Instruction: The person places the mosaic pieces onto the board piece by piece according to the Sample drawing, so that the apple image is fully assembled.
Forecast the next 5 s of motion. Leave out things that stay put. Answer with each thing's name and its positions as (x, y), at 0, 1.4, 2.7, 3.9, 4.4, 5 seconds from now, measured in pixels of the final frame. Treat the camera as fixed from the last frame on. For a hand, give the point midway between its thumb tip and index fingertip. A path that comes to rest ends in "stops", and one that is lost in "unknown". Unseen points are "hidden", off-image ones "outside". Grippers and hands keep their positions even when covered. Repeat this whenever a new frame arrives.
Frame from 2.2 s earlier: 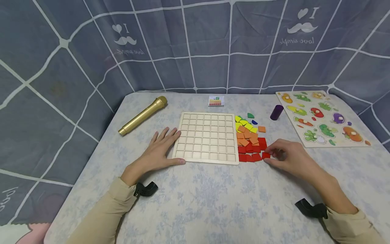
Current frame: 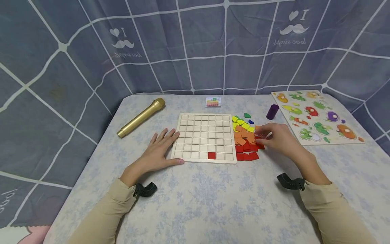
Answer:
red square mosaic tile: (258, 139) (248, 136) (203, 155) stops
orange square mosaic tile: (251, 139) (251, 139) (251, 139) (251, 139) (250, 136) (222, 139)
right hand: (254, 138) (246, 135) (201, 154) (249, 140) (248, 135) (222, 138)

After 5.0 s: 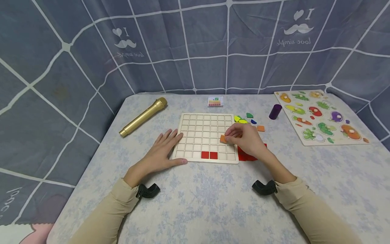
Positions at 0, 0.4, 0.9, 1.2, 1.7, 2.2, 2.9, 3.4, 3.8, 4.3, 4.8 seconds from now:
orange square mosaic tile: hidden hidden hidden (242, 139) (242, 139) (230, 139) (222, 134) stops
right hand: (224, 138) (221, 139) (235, 133) (241, 140) (242, 141) (227, 141) (220, 137) (230, 133) (243, 144) (243, 148) (245, 148)

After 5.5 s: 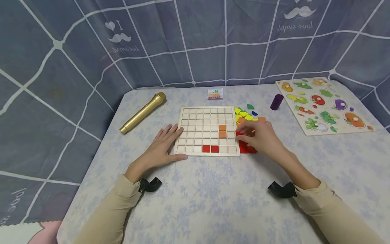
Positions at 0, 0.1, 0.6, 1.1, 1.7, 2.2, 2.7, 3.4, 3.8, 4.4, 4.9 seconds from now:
red quarter-circle mosaic tile: (239, 134) (232, 135) (189, 141) (181, 148) stops
red square mosaic tile: hidden hidden hidden hidden hidden hidden hidden (236, 141) (206, 144) (197, 150) (198, 149)
right hand: (235, 136) (228, 137) (186, 140) (178, 146) (179, 150) (184, 144) (232, 141) (231, 142) (200, 146) (195, 152) (226, 143)

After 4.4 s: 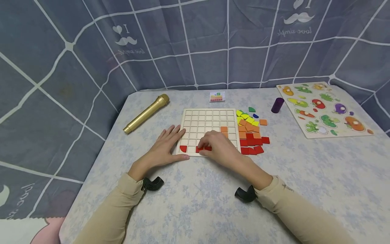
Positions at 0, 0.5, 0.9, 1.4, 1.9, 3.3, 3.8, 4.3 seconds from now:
red square mosaic tile: (266, 140) (266, 140) (265, 139) (268, 137) (233, 138) (191, 149) stops
right hand: (197, 152) (228, 144) (260, 140) (264, 139) (230, 140) (188, 151) (188, 150) (220, 138)

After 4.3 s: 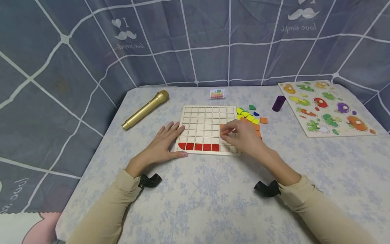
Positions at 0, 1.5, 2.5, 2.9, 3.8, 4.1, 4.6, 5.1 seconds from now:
red square mosaic tile: hidden (241, 140) (224, 141) stops
red square mosaic tile: hidden hidden hidden hidden (259, 139) (259, 139) (251, 136) (224, 141)
right hand: (220, 136) (238, 142) (223, 142) (242, 137) (256, 142) (256, 142) (248, 138) (221, 143)

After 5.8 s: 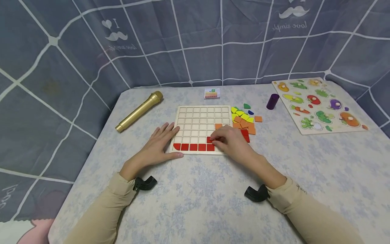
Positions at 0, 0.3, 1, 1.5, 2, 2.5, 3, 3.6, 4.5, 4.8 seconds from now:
red square mosaic tile: hidden hidden (245, 134) (248, 133) (236, 132) (208, 135) (202, 140) stops
right hand: (210, 142) (219, 135) (242, 134) (245, 134) (234, 130) (205, 133) (197, 138) (212, 135) (243, 140) (243, 138)

